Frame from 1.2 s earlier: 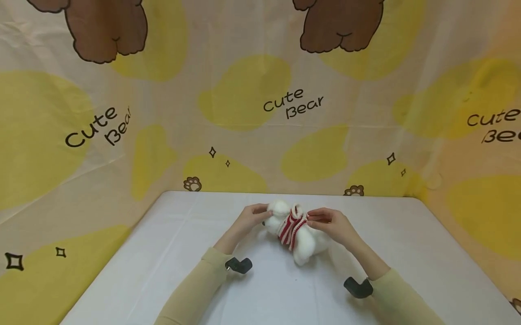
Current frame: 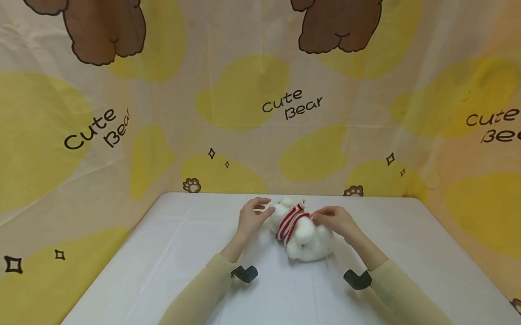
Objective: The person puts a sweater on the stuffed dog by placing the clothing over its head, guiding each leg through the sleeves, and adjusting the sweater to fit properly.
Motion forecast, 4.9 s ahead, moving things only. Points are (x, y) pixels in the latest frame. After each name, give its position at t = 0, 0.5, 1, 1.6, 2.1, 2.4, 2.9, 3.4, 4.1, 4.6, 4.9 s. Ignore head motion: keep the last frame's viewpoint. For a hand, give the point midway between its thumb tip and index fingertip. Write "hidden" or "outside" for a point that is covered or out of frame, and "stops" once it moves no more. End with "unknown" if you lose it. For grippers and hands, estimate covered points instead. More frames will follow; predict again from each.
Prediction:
red and white striped sweater: (291, 222) (295, 219) (296, 220) (292, 228) (294, 230) (299, 226) stops
left hand: (271, 206) (293, 226) (295, 230) (284, 218) (280, 222) (297, 237) (302, 247) (300, 259) (299, 248) stops
right hand: (311, 216) (306, 217) (307, 220) (305, 225) (312, 233) (311, 231) (311, 230) (308, 231) stops

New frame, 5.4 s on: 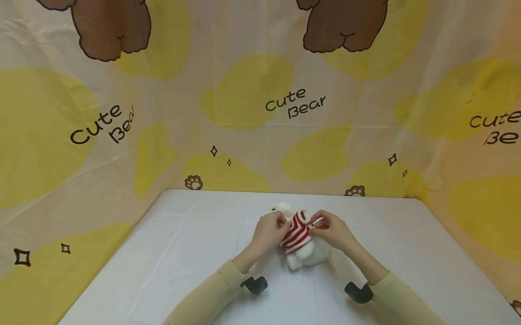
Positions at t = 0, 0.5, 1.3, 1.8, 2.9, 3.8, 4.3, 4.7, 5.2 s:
red and white striped sweater: (297, 233) (298, 232) (305, 226) (306, 225) (304, 230) (301, 237) stops
left hand: (284, 226) (287, 228) (301, 242) (300, 241) (298, 256) (293, 237) stops
right hand: (308, 228) (309, 233) (315, 239) (309, 245) (309, 217) (307, 229) (307, 234) (307, 233) (306, 237)

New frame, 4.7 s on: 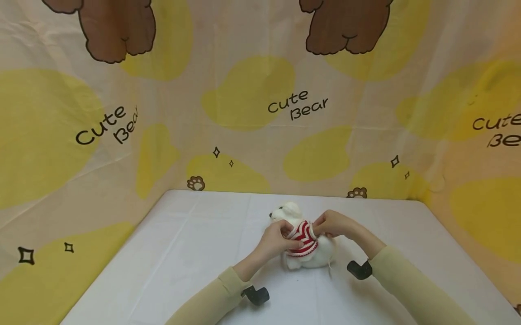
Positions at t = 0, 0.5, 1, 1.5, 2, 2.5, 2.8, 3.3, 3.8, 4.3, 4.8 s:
left hand: (295, 240) (296, 240) (295, 238) (303, 250) (294, 260) (295, 257) (295, 254) (300, 248) (300, 249) (292, 255) (288, 254)

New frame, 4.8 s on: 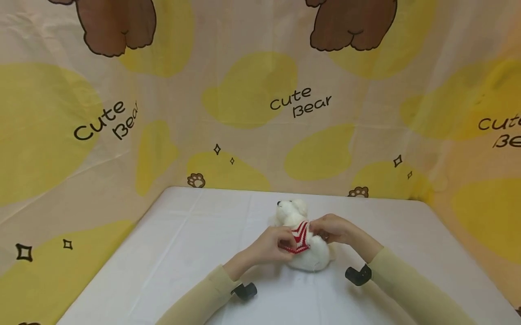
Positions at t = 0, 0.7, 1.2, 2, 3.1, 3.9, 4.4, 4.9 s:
red and white striped sweater: (300, 238) (303, 241) (296, 241) (292, 238) (290, 234) (290, 232) (307, 222) (313, 231)
left hand: (290, 254) (295, 254) (285, 255) (278, 253) (282, 221) (279, 231) (288, 212) (305, 226)
right hand: (309, 233) (307, 234) (310, 237) (311, 238) (310, 236) (303, 225) (314, 234) (310, 245)

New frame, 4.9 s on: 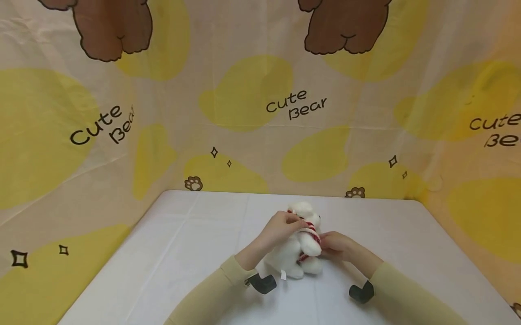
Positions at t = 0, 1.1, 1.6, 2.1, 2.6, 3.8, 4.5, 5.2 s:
white stuffed dog: (294, 242) (285, 241) (290, 242) (291, 242) (292, 243) (287, 247) (285, 250) (289, 250)
red and white striped sweater: (310, 232) (284, 223) (294, 229) (298, 231) (299, 233) (292, 224) (286, 229) (298, 232)
left hand: (303, 227) (270, 216) (281, 233) (287, 237) (287, 240) (307, 247) (298, 249) (295, 243)
right hand: (308, 246) (290, 228) (300, 239) (295, 223) (302, 226) (296, 235) (298, 248) (304, 233)

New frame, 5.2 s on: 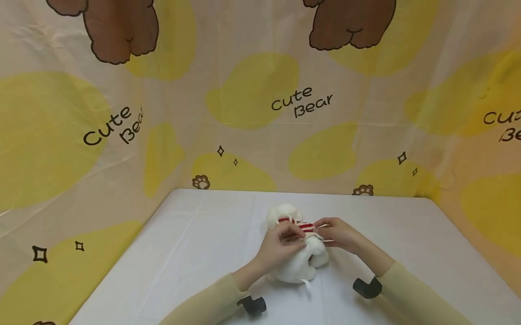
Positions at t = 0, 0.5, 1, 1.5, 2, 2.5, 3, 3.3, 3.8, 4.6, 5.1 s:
red and white striped sweater: (304, 229) (296, 231) (294, 234) (298, 233) (299, 233) (302, 234) (304, 234) (305, 236) stops
left hand: (300, 240) (290, 244) (279, 229) (288, 231) (292, 232) (296, 237) (295, 238) (293, 235) (293, 235) (296, 238) (291, 234)
right hand: (310, 231) (307, 230) (301, 236) (302, 234) (302, 231) (302, 234) (306, 237) (314, 244) (312, 245) (304, 242) (313, 251)

